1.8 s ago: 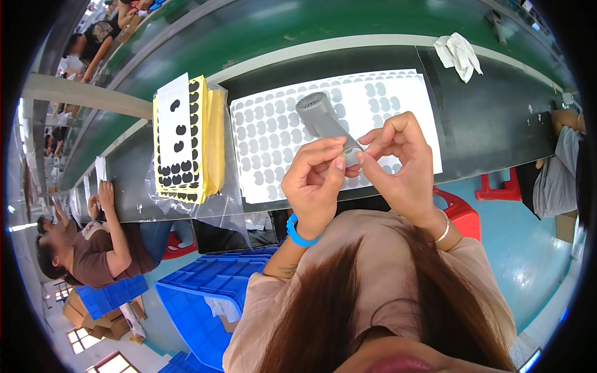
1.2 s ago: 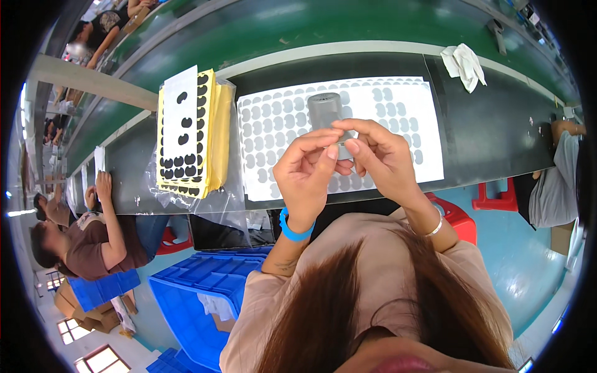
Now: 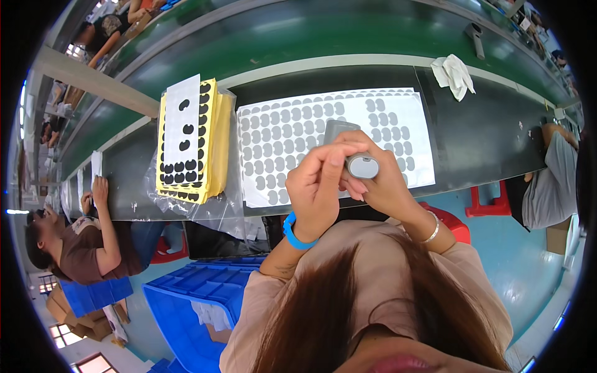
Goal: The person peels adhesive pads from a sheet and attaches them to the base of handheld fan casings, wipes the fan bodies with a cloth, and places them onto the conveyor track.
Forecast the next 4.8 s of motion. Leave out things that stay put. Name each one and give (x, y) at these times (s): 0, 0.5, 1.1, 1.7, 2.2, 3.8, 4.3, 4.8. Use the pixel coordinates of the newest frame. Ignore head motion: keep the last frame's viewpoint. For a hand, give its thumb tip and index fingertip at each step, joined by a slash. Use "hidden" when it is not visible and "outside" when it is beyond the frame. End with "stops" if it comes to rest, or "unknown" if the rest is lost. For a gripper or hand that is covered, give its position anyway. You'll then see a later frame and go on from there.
gray handheld fan: (349, 145) (358, 136) (379, 125) (369, 125) (341, 74) (343, 5) stops
left hand: (336, 154)/(351, 149) (318, 155)/(317, 151) (379, 191)/(364, 177) (354, 106)/(351, 77) (296, 113)/(297, 104) (313, 113)/(315, 107) stops
right hand: (345, 173)/(339, 144) (359, 172)/(350, 149) (368, 160)/(365, 135) (354, 147)/(347, 122) (344, 88)/(333, 74) unknown

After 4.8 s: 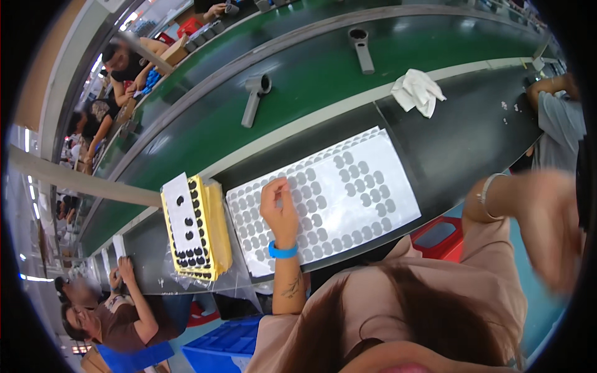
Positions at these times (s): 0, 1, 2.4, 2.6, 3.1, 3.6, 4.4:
gray handheld fan: (361, 48) (331, 141) (309, 204) (317, 202) (326, 201) (313, 201) (334, 209)
white wiping cloth: (418, 91) (418, 91) (414, 111) (395, 114) (337, 204) (389, 153) (430, 118)
left hand: (286, 187)/(285, 181) (331, 185)/(328, 162) (321, 215)/(328, 197) (324, 215)/(333, 198) (341, 224)/(335, 200) (335, 221)/(316, 199) (333, 223)/(321, 210)

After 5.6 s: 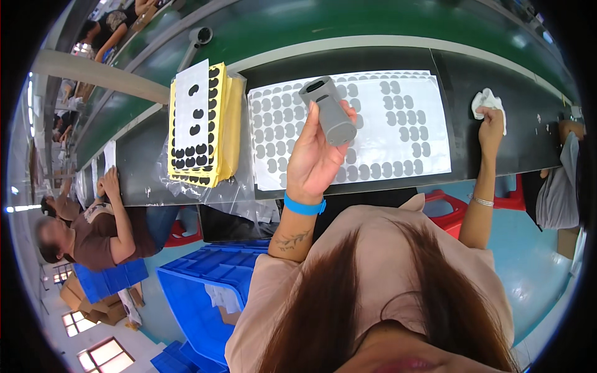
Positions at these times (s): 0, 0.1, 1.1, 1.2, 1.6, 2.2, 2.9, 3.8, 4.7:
gray handheld fan: (328, 110) (330, 114) (353, 111) (351, 111) (347, 105) (341, 106) stops
white wiping cloth: (488, 104) (484, 93) stops
gray adhesive pad: (421, 117) (421, 117) (424, 117) (427, 116) (446, 115) (406, 126) (386, 124) (390, 127) (390, 129)
left hand: (306, 108)/(338, 96) (315, 113)/(339, 98) (333, 90)/(368, 105) (328, 93)/(364, 106) (326, 90)/(360, 98) (327, 87)/(346, 93) (324, 88)/(348, 99) (327, 88)/(347, 98) (333, 89)/(350, 97)
right hand: (485, 115)/(482, 108) (486, 117)/(484, 101) (422, 120)/(426, 115) (425, 118)/(429, 114) (443, 125)/(449, 117) (403, 135)/(408, 128) (388, 133)/(392, 124) stops

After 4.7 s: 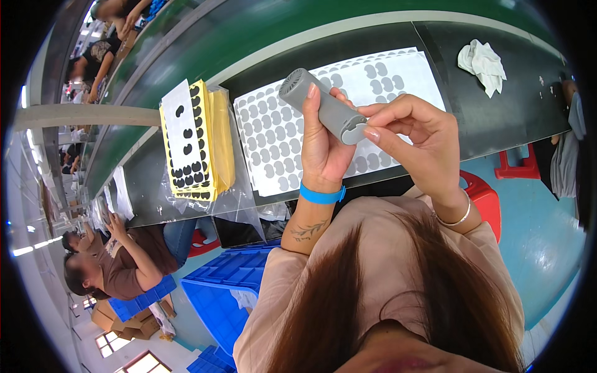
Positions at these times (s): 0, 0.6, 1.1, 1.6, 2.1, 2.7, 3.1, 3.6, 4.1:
gray handheld fan: (325, 106) (325, 107) (324, 107) (325, 108) (325, 107) (324, 108) (322, 109) (324, 110) (359, 119)
gray adhesive pad: (354, 134) (353, 135) (354, 138) (353, 138) (353, 138) (355, 139) (355, 141) (362, 139) (373, 137)
right hand: (371, 132)/(372, 122) (371, 131)/(372, 122) (371, 134)/(372, 124) (371, 134)/(371, 122) (371, 134)/(371, 122) (371, 135)/(373, 122) (372, 135)/(372, 125) (370, 140)/(376, 115) (374, 145)/(358, 122)

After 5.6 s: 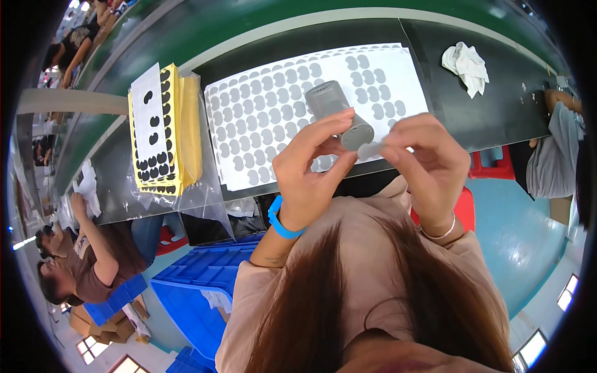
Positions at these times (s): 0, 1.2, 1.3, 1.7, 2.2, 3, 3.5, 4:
left hand: (354, 150)/(344, 119) (349, 158)/(351, 127) stops
right hand: (382, 158)/(387, 146) (376, 149)/(379, 135) stops

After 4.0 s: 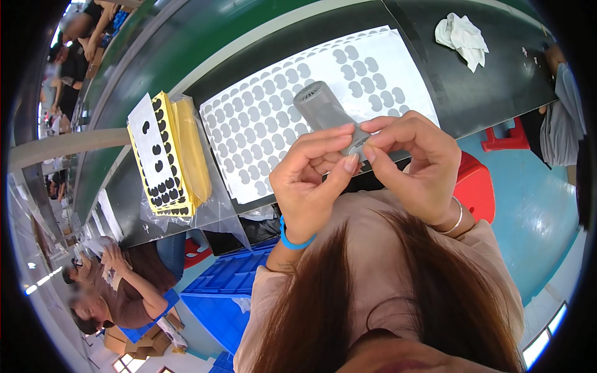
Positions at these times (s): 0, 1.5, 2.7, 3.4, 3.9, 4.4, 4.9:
gray handheld fan: (329, 117) (330, 121) (316, 111) (317, 111) (314, 106) (301, 104) (255, 95)
gray adhesive pad: (359, 152) (358, 153) (322, 135) (336, 139) (316, 128) (301, 116) hidden
left hand: (349, 160)/(343, 136) (345, 154)/(338, 141) (334, 142)/(309, 121) (318, 129)/(316, 123) (335, 120)/(311, 108) (283, 111)/(263, 77) (224, 109)/(211, 100)
right hand: (372, 153)/(374, 139) (380, 149)/(388, 139) (341, 131)/(320, 108) (344, 131)/(323, 113) (337, 125)/(318, 106) (323, 121)/(308, 95) (369, 75)/(362, 54)

